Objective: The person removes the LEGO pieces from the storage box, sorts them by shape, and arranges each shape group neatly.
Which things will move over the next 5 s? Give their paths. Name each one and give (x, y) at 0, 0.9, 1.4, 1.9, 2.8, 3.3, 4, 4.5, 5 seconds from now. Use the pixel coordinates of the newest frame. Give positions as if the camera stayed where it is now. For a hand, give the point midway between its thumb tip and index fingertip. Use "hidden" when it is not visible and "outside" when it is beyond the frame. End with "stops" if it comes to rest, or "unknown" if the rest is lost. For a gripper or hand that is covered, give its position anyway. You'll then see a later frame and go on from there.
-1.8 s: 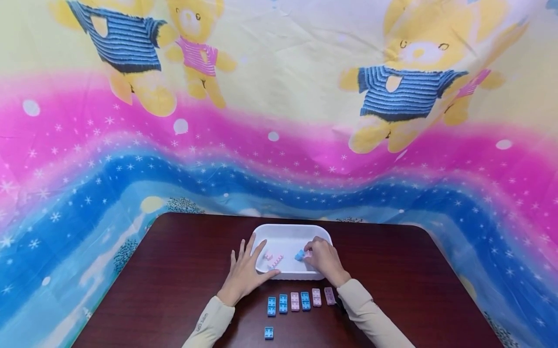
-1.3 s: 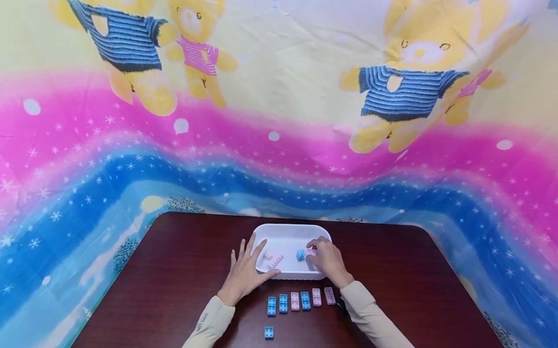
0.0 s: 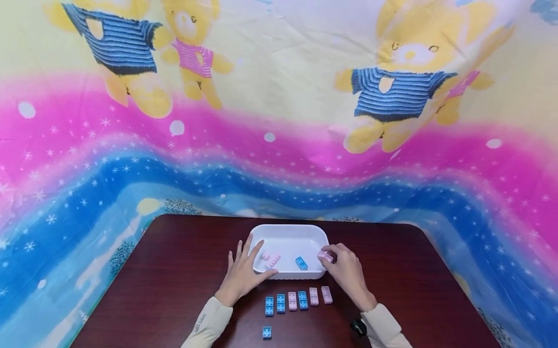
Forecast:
pink rectangular LEGO brick: (325, 256) (345, 279) (341, 289) stops
right hand: (324, 257) (345, 280) (343, 289) (340, 289) (343, 287) (345, 273) (328, 258) (314, 257) (305, 261)

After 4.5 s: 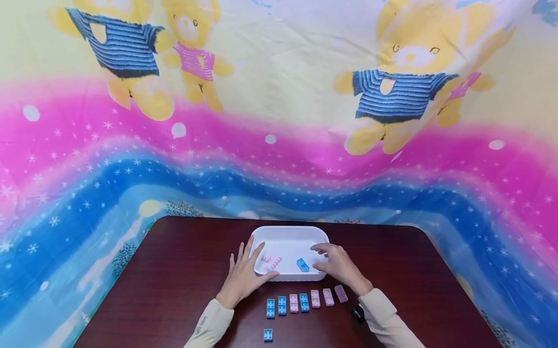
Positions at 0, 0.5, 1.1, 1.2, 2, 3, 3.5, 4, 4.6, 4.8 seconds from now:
blue rectangular LEGO brick: (303, 265) (303, 265) (302, 264) (302, 263) (302, 262) (309, 256) (322, 259) (338, 266) (352, 282) (353, 284)
right hand: (315, 259) (307, 263) (303, 266) (303, 266) (302, 267) (309, 259) (321, 262) (336, 268) (351, 285) (352, 288)

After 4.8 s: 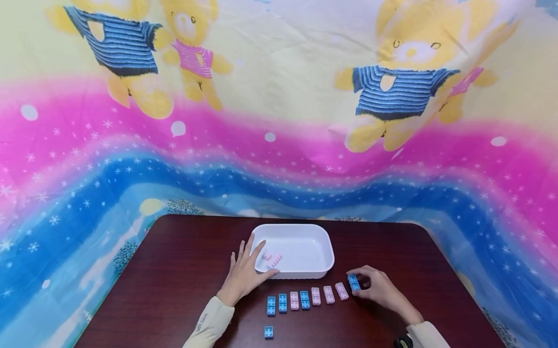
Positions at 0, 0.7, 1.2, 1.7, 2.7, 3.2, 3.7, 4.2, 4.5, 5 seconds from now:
right hand: (352, 286) (352, 291) (354, 289) (355, 268) (311, 249) (294, 249) (284, 249) (274, 248) (270, 249) (268, 252)

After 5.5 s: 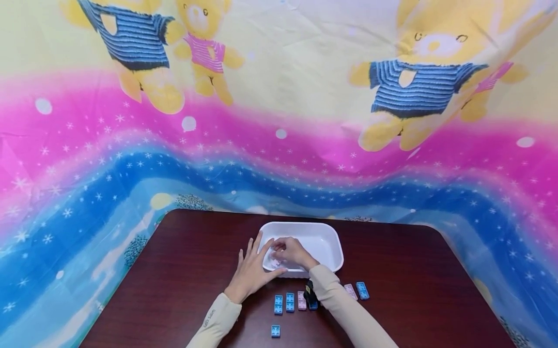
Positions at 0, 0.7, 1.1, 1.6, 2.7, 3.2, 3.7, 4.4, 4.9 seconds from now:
small pink square LEGO brick: (277, 253) (278, 253) (281, 251) (287, 249) (291, 281) (291, 310) (291, 325) stops
right hand: (274, 252) (275, 252) (279, 250) (284, 248) (290, 280) (287, 311) (288, 327) (287, 332) (288, 331)

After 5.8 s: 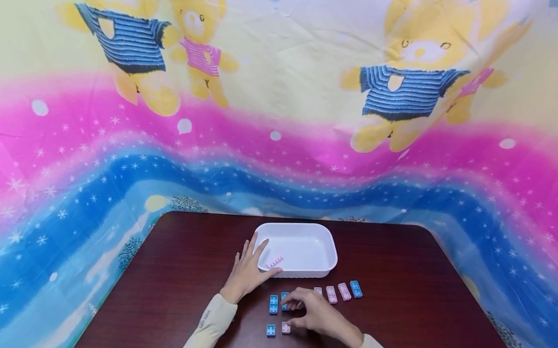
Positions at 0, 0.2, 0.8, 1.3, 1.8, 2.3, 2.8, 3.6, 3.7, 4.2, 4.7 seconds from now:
right hand: (286, 316) (289, 304) (294, 266) (288, 257) (284, 256) (279, 256) stops

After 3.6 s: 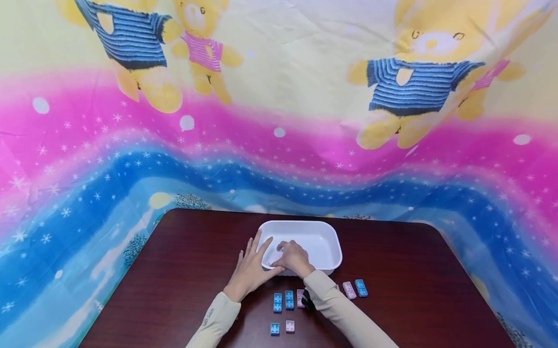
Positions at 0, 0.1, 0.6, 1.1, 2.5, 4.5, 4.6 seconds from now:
long pink LEGO brick: (280, 257) (280, 257) (280, 257) (280, 254) (285, 277) hidden hidden
right hand: (278, 260) (278, 259) (277, 259) (279, 257) (284, 275) outside outside

